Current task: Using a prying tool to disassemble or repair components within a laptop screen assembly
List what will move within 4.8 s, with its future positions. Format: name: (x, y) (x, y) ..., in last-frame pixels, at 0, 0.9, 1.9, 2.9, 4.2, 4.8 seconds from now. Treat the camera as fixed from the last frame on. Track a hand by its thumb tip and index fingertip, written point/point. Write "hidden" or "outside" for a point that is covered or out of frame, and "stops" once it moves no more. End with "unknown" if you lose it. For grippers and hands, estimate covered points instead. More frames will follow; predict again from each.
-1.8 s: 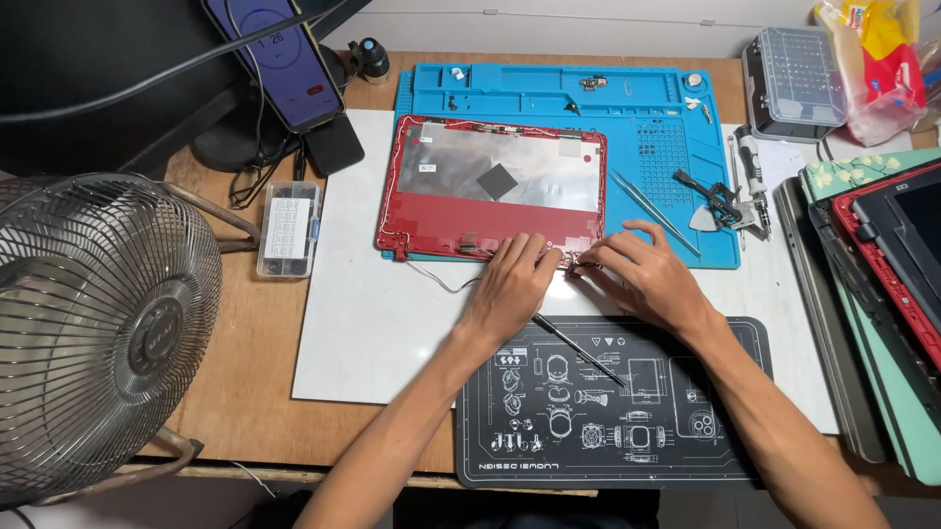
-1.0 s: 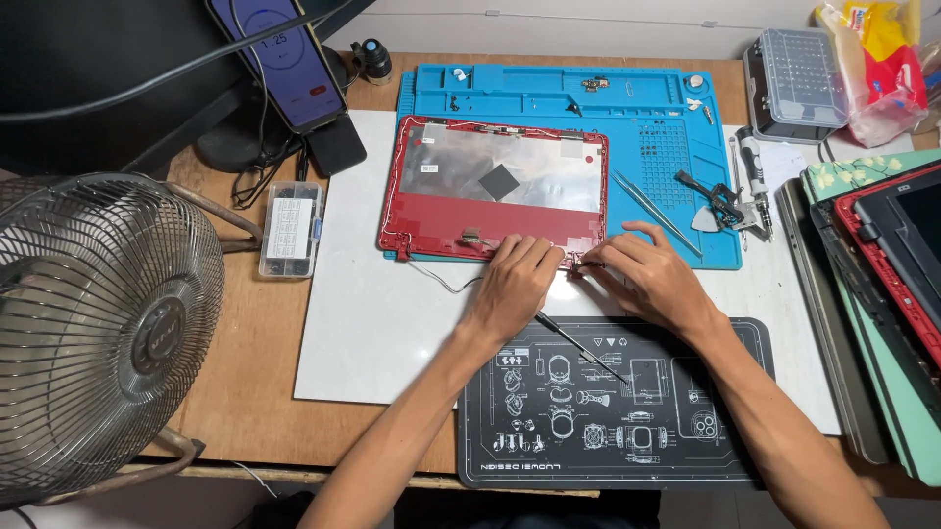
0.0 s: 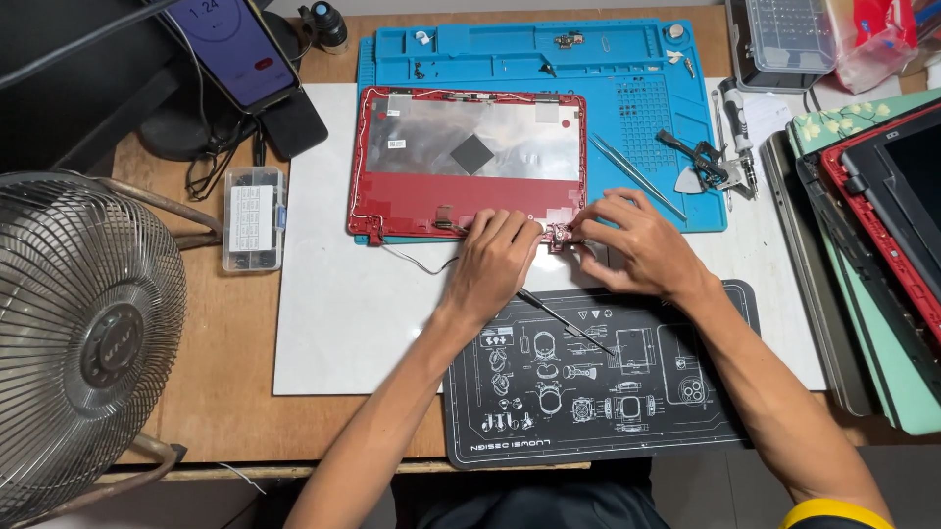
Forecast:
small teal-handled screwdriver: (591, 247) (602, 223) (617, 215) (594, 229) (603, 223) (606, 227)
display cable with connectors: (447, 222) (446, 237) (460, 238) (462, 215) (463, 213) (468, 206)
left hand: (540, 235)/(535, 236) (543, 226)/(536, 233) (534, 237)/(556, 219) stops
right hand: (579, 251)/(585, 245) (583, 224)/(585, 218) (588, 202)/(597, 206) (573, 242)/(567, 219) (576, 216)/(574, 210) (576, 224)/(583, 225)

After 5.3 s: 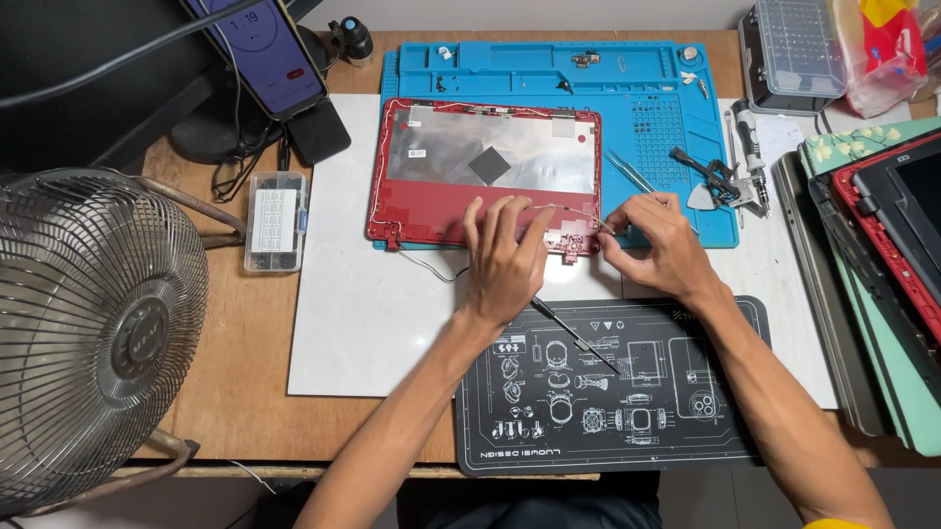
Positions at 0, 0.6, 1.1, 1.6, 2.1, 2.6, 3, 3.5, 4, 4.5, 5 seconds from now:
small teal-handled screwdriver: (620, 235) (621, 244) (626, 240) (639, 240) (637, 238) (630, 238) (629, 237) (623, 239) (623, 236) (675, 217) (730, 198)
display cable with connectors: (559, 207) (579, 219) (570, 187) (600, 183) (603, 181) (580, 173) (575, 175) (595, 172) (559, 196) (546, 197) (547, 198)
left hand: (533, 235)/(551, 213) (556, 242)/(600, 221) (559, 261)/(580, 243) (556, 260)/(575, 245) (556, 261)/(575, 244) (556, 260)/(575, 243) (557, 259)/(575, 243) (558, 260)/(575, 243) (558, 254)/(565, 240) (531, 231)/(547, 231) (539, 242)/(556, 241)
right hand: (600, 235)/(610, 236) (597, 248)/(607, 238) (603, 239)/(612, 238) (611, 237)/(621, 236) (608, 236)/(619, 233) (602, 233)/(606, 232) (599, 229)/(603, 227) (596, 236)/(601, 230) (593, 231)/(585, 210) (594, 242)/(606, 251) (716, 160)/(708, 152)

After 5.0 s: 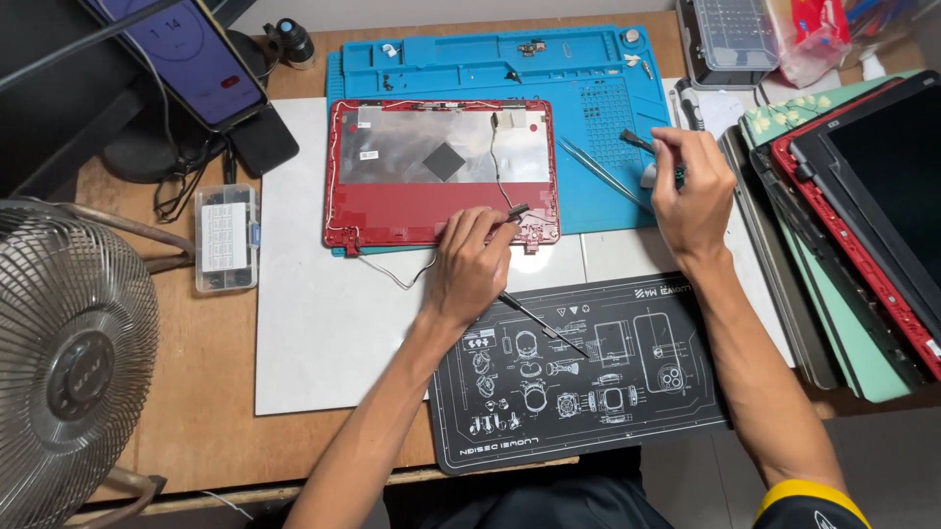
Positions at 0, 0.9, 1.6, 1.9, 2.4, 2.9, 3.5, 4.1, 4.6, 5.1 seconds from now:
metal tweezers: (606, 176) (605, 156) (646, 152) (632, 164) (617, 174) (617, 178) (620, 175) (623, 170) (623, 172) (618, 178)
display cable with connectors: (503, 191) (499, 189) (503, 188) (504, 190) (501, 188) (500, 186) (499, 184) (498, 183) (496, 181) (486, 174)
left hand: (500, 235)/(515, 233) (503, 240)/(519, 232) (505, 239)/(520, 230) (506, 239)/(520, 230) (506, 242)/(519, 233) (505, 241)/(521, 231) (505, 242)/(523, 228) (508, 242)/(525, 214) (510, 244)/(530, 218) (520, 246)/(538, 222)
right hand: (662, 140)/(653, 133) (630, 170)/(618, 158) (641, 159)/(629, 142) (610, 178)/(604, 165) (597, 191)/(594, 177) (600, 188)/(599, 179) (601, 183)/(601, 177) (606, 177)/(605, 170) (607, 182)/(607, 177) (607, 185)/(606, 181)

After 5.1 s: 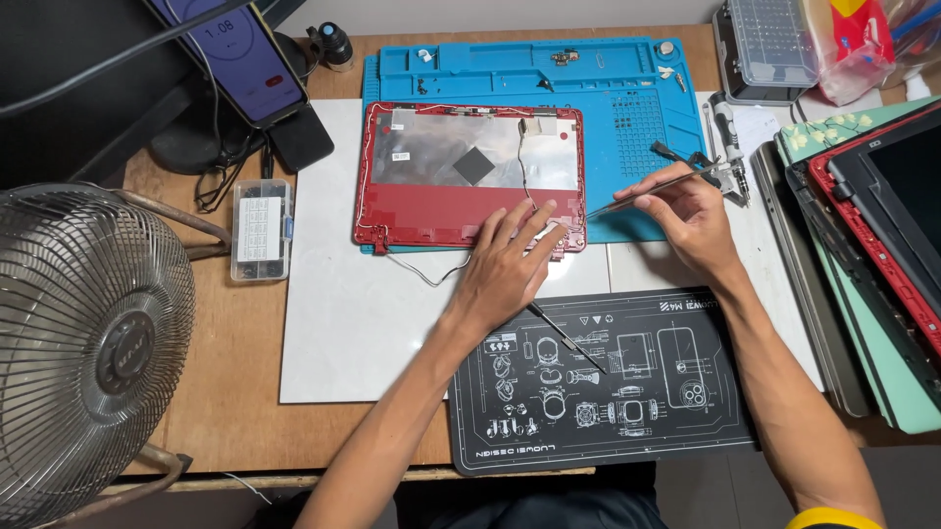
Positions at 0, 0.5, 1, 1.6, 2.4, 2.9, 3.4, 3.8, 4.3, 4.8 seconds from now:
left hand: (545, 253)/(565, 230) (559, 260)/(562, 230) stops

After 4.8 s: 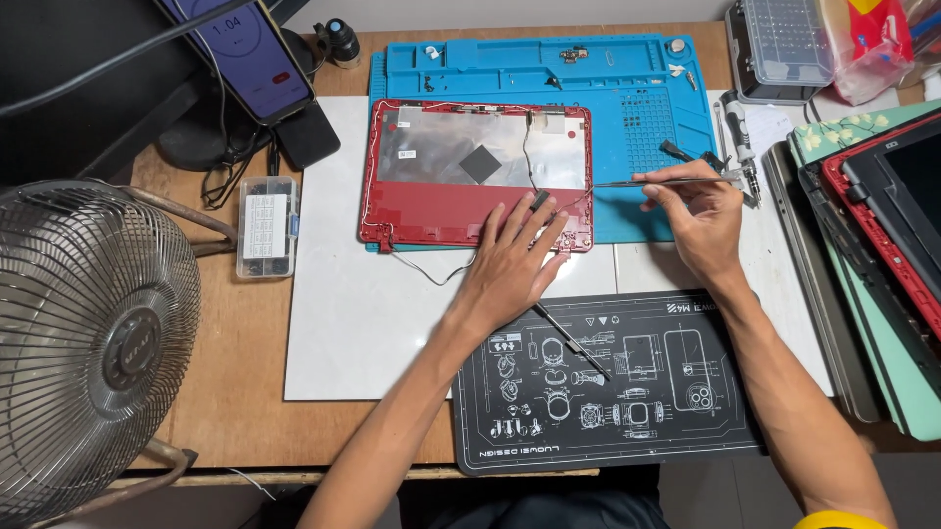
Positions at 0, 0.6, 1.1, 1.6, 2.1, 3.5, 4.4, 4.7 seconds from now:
long black-handled screwdriver: (569, 339) (569, 339) (569, 339) (569, 339) (569, 339) (575, 310) (339, 212) (341, 230)
left hand: (566, 260)/(566, 219) (564, 258)/(561, 218) (564, 259)/(558, 214) (564, 259)/(561, 216) (564, 260)/(563, 228) (533, 311)/(552, 301) (336, 224)/(322, 200) (404, 182)/(395, 196)

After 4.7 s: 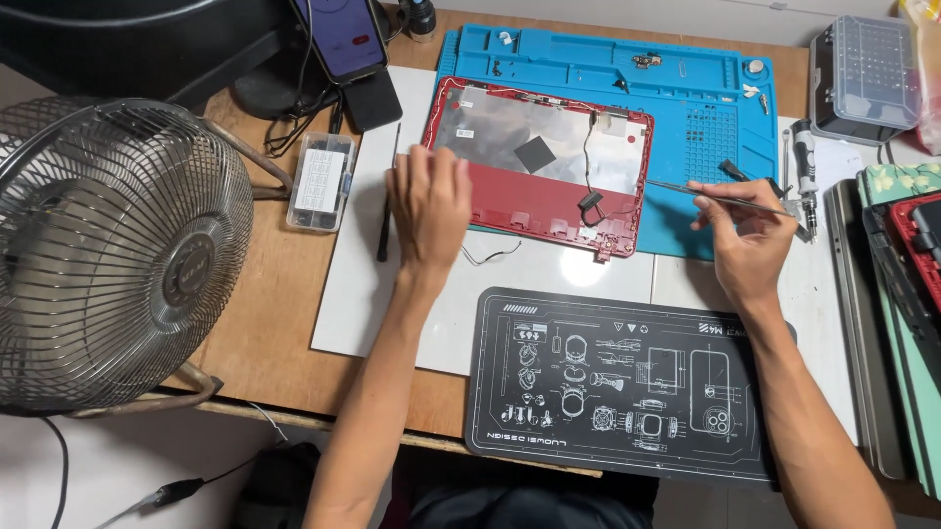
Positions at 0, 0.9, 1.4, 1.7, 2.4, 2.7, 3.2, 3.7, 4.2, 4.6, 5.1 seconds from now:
red laptop screen back cover: (534, 163) (529, 168) (526, 177) stops
metal tweezers: (720, 200) (720, 201) (707, 209) (701, 211) (720, 200) (714, 206) (708, 209) (716, 198) (704, 204) (707, 198) (709, 197)
display cable with connectors: (588, 179) (588, 179) (588, 179) (587, 184) (569, 180) (570, 181) (570, 181) (569, 182) stops
left hand: (460, 159)/(449, 171) (605, 277)/(603, 250) (607, 268)/(584, 263) (598, 256)/(599, 223) (589, 245)/(586, 210) (589, 244)/(583, 210) (589, 249)/(589, 214) (589, 248)/(587, 213) (588, 247)/(587, 212) (589, 250)/(589, 213) (589, 252)/(581, 230)
right hand: (701, 195)/(705, 195) (692, 200)/(698, 193) (672, 213)/(678, 203) (669, 214)/(675, 204) (701, 200)/(710, 194) (691, 207)/(702, 201) (682, 211)/(691, 208) (695, 199)/(701, 197) (684, 201)/(687, 199) (683, 197)/(690, 194) (687, 197)/(695, 195)

